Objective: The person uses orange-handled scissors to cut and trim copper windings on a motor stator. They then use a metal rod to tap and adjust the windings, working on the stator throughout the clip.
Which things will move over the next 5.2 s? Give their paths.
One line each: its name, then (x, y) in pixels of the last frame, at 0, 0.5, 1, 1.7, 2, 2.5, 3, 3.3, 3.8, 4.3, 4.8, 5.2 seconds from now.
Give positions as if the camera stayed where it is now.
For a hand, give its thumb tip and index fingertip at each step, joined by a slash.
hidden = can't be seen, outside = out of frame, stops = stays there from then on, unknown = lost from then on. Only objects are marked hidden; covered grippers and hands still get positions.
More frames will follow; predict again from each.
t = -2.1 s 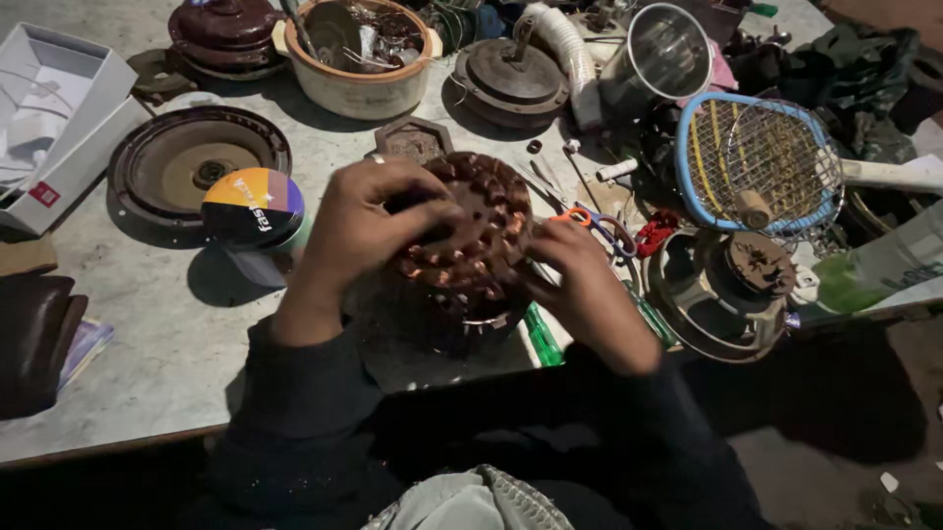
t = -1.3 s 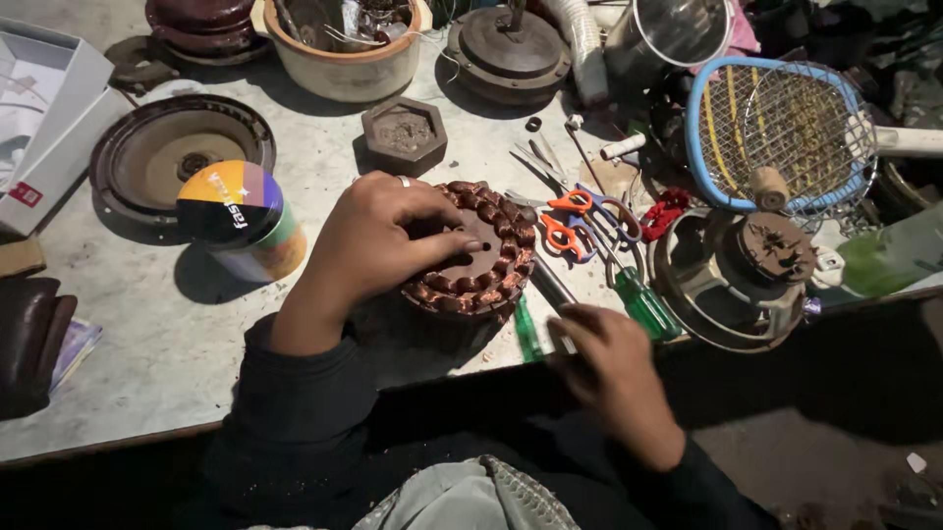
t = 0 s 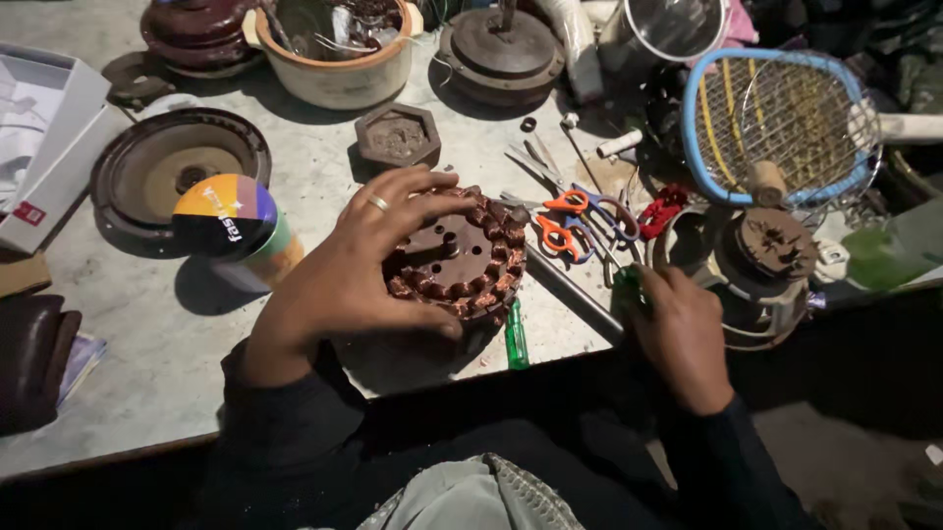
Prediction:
copper-wound motor stator: (455, 253) (433, 265) (458, 223) (448, 215) (448, 215) (448, 215) (441, 223) (444, 219) (447, 221) (451, 219) (448, 219) (445, 228)
long yellow-sleeved screwdriver: (606, 255) (676, 265) (657, 267) (688, 334) (721, 329) (673, 374) (663, 369) (662, 372) (667, 376) (675, 365) (668, 374) (619, 366)
small green screwdriver: (514, 328) (514, 328) (514, 328) (514, 328) (546, 280) stops
left hand: (457, 335)/(468, 202) (445, 362)/(427, 269) (524, 294)/(476, 242) (539, 402)/(547, 352) (553, 340)/(584, 303) (490, 315)/(486, 296) (492, 201)/(467, 154) (495, 201)/(469, 166) (496, 198)/(471, 165) (495, 194)/(468, 158) (494, 198)/(468, 164) (498, 208)/(466, 166)
right hand: (630, 304)/(636, 267) (716, 325)/(729, 270) (716, 323)/(705, 291) (774, 436)/(756, 366) (805, 440)/(785, 366) (778, 456)/(755, 398) (783, 476)/(760, 399) (803, 489)/(769, 421) (810, 494)/(777, 431) (826, 494)/(792, 433) (812, 485)/(766, 421) (686, 447)/(667, 379)

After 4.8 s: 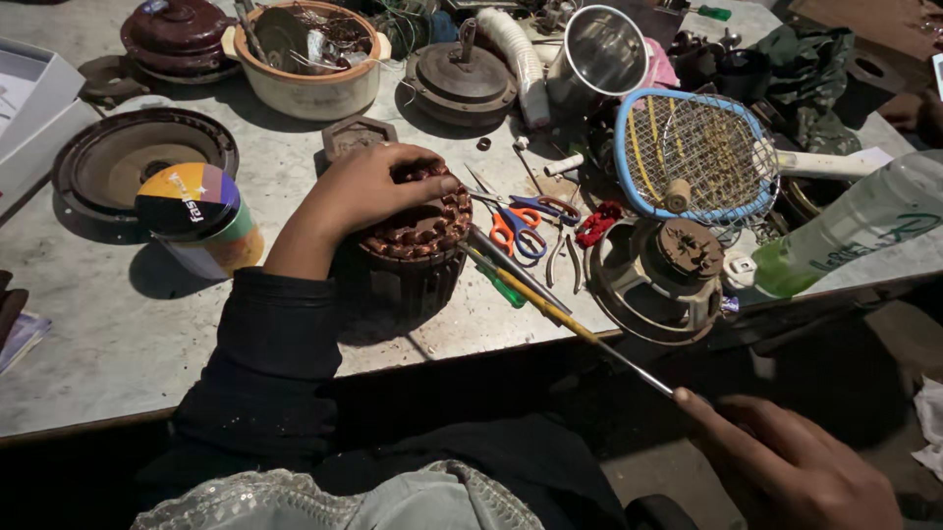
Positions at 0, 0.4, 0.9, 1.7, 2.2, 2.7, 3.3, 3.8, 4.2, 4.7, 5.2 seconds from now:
copper-wound motor stator: (411, 211) (407, 217) (412, 226) (406, 212) (413, 231) (407, 216) (418, 208) (415, 223) (414, 222) (417, 226) (416, 233)
long yellow-sleeved screwdriver: (594, 340) (559, 344) (506, 363) (502, 323) (510, 334) (558, 318) (608, 267) (640, 375) (599, 338) (618, 328) (613, 331)
left hand: (451, 188)/(431, 164) (454, 196)/(429, 165) (451, 203)/(430, 169) (414, 154)/(418, 162) (423, 200)/(430, 165) (435, 267)/(408, 150) (444, 257)/(424, 137) (445, 270)/(437, 153) (435, 269)/(441, 156) (441, 266)/(443, 172) (437, 275)/(447, 178)
right hand: (721, 451)/(683, 394) (620, 429)/(603, 364) (513, 415)/(522, 373) (520, 402)/(513, 339) (570, 428)/(539, 371) (657, 415)/(628, 349) (720, 354)/(666, 289) (737, 477)/(711, 399) (706, 431)/(667, 362) (744, 403)/(685, 352) (749, 410)/(688, 358)

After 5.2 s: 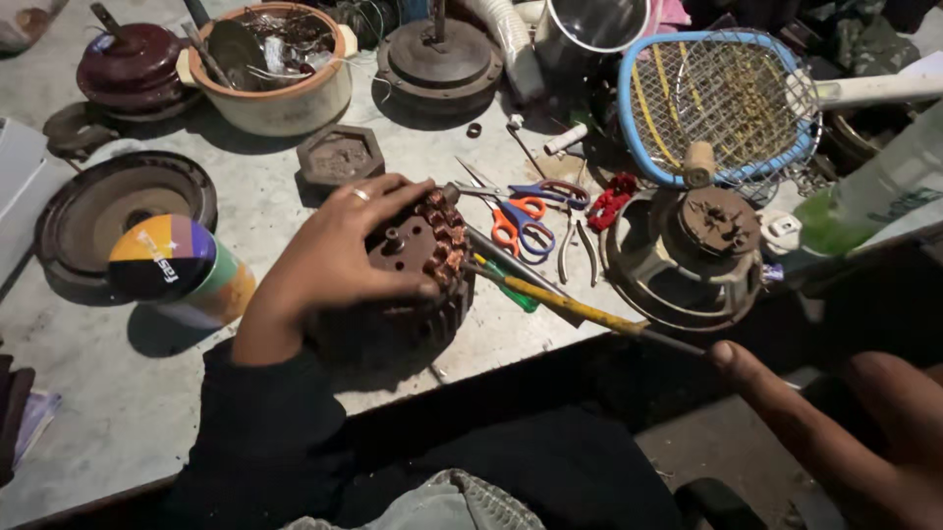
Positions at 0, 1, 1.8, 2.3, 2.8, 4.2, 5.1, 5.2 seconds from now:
copper-wound motor stator: (402, 246) (407, 246) (415, 257) (422, 255) (414, 250) (414, 250) (394, 248) (392, 246)
long yellow-sleeved screwdriver: (634, 328) (542, 352) (504, 343) (456, 362) (591, 354) (479, 360) (591, 337) (609, 332)
left hand: (430, 294)/(428, 179) (435, 269)/(430, 181) (449, 217)/(434, 193) (448, 218)/(450, 196) (448, 237)/(453, 196) (451, 206)/(431, 186) (439, 232)/(448, 193) (437, 229)/(443, 185)
right hand: (796, 412)/(723, 357) (576, 425)/(574, 371) (527, 400)/(528, 365) (438, 415)/(447, 427) (648, 431)/(642, 370) (480, 418)/(488, 376) (692, 416)/(634, 337) (718, 416)/(653, 332)

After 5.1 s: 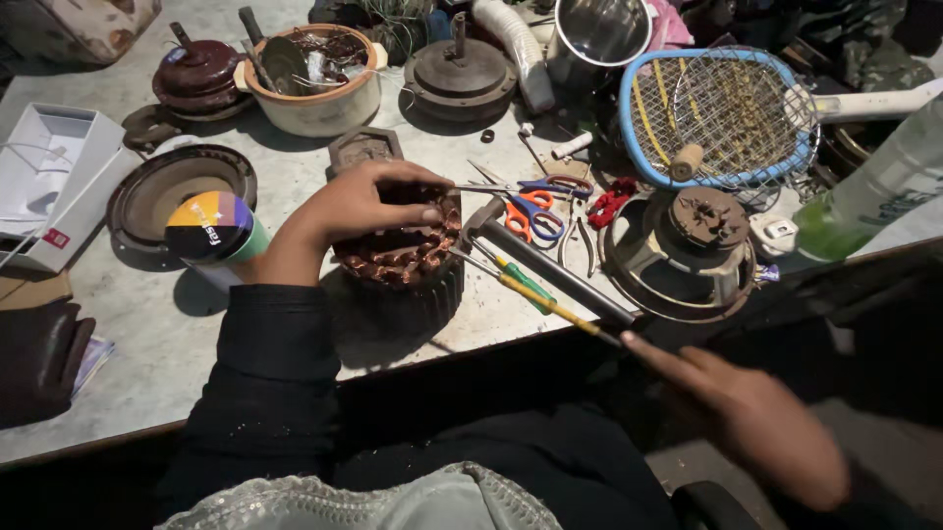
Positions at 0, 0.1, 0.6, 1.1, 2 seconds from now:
long yellow-sleeved screwdriver: (582, 324) (596, 316) (592, 326) (479, 354) (555, 314)
left hand: (436, 219)/(449, 187) (436, 216)/(445, 180) (439, 196)/(433, 184) (437, 192)/(438, 184) (430, 205)/(434, 166)
right hand: (681, 405)/(621, 323) (702, 401)/(635, 315) (679, 407)/(625, 328) (466, 406)/(466, 394) (617, 390)/(593, 325)

